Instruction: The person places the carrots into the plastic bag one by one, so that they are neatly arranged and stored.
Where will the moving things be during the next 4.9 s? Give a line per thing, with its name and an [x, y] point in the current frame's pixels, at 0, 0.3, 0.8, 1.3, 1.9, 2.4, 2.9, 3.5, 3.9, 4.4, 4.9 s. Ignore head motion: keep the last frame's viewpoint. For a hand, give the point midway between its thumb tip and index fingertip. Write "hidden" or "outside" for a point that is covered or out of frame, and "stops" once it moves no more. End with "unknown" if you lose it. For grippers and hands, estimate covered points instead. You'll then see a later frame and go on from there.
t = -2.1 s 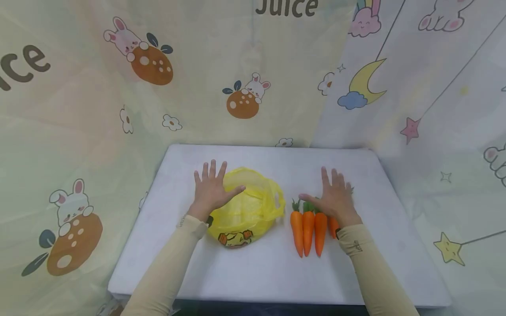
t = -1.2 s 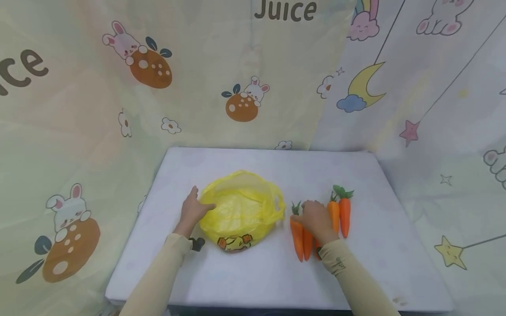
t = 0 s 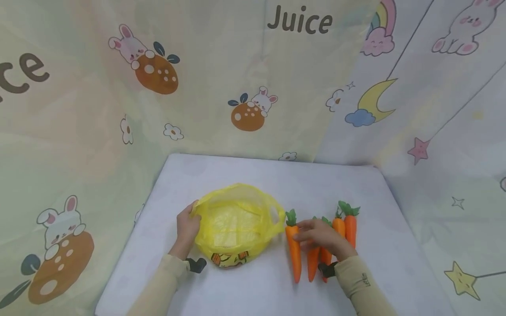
orange toy carrot: [294, 248] [280, 242] [239, 210] [227, 220] [224, 221] stops
right hand: [296, 235] [281, 228] [242, 198] [233, 210] [231, 213] [229, 213] [229, 215] [271, 192] [311, 200] [314, 237] [308, 247]

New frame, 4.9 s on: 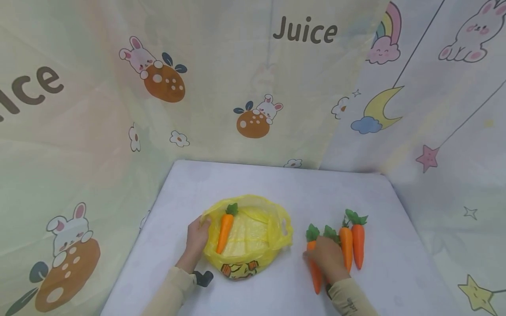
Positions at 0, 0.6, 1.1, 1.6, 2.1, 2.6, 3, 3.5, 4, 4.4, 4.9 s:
orange toy carrot: [315, 263] [305, 269] [277, 262] [246, 228] [239, 222] [238, 231] stops
right hand: [315, 256] [301, 255] [278, 243] [249, 214] [246, 209] [244, 221] [244, 223] [243, 226] [250, 221] [292, 205] [331, 220]

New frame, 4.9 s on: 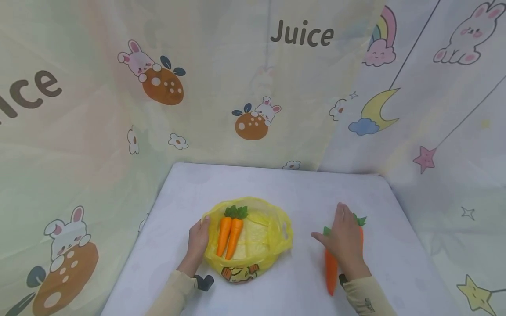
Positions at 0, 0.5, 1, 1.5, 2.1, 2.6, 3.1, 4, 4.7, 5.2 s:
orange toy carrot: [331, 265] [331, 265] [331, 264] [317, 258] [285, 245] [259, 226] [250, 228] [245, 233] stops
right hand: [330, 221] [334, 246] [332, 258] [315, 249] [281, 232] [259, 215] [252, 217] [251, 228] [248, 228] [278, 210]

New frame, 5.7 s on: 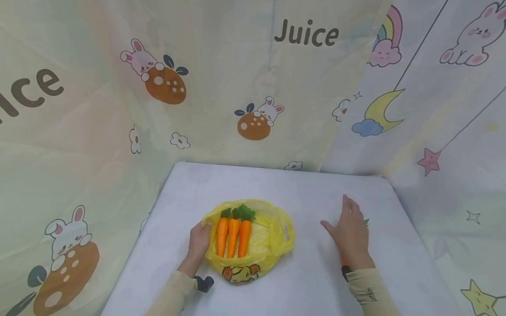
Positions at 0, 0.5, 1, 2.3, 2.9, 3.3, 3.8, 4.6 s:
orange toy carrot: [347, 249] [347, 249] [343, 250] [290, 242] [271, 220] [263, 222] [256, 230] [256, 232]
right hand: [338, 211] [350, 239] [347, 243] [292, 229] [275, 209] [268, 213] [259, 223] [260, 224]

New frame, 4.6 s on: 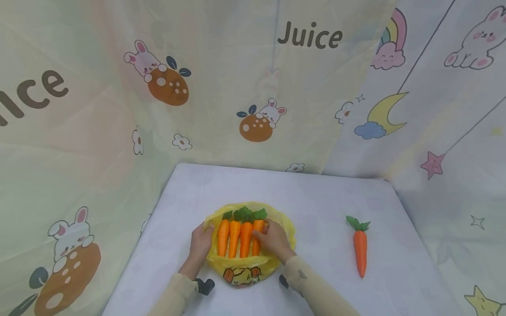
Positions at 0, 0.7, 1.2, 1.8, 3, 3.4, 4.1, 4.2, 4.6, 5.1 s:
reddish-orange toy carrot: [361, 248] [361, 248] [361, 248] [364, 249] [341, 250] [322, 243] [278, 233] [275, 227] [272, 224] [272, 231]
right hand: [261, 227] [267, 219] [329, 198] [368, 231] [342, 240] [319, 232] [272, 220] [271, 215] [273, 211] [272, 221]

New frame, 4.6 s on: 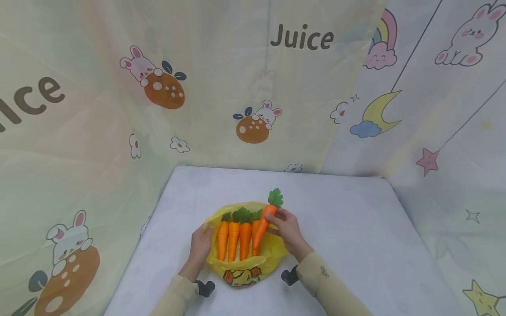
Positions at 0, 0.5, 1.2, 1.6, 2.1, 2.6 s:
right hand: [270, 212] [269, 222] [271, 227] stops

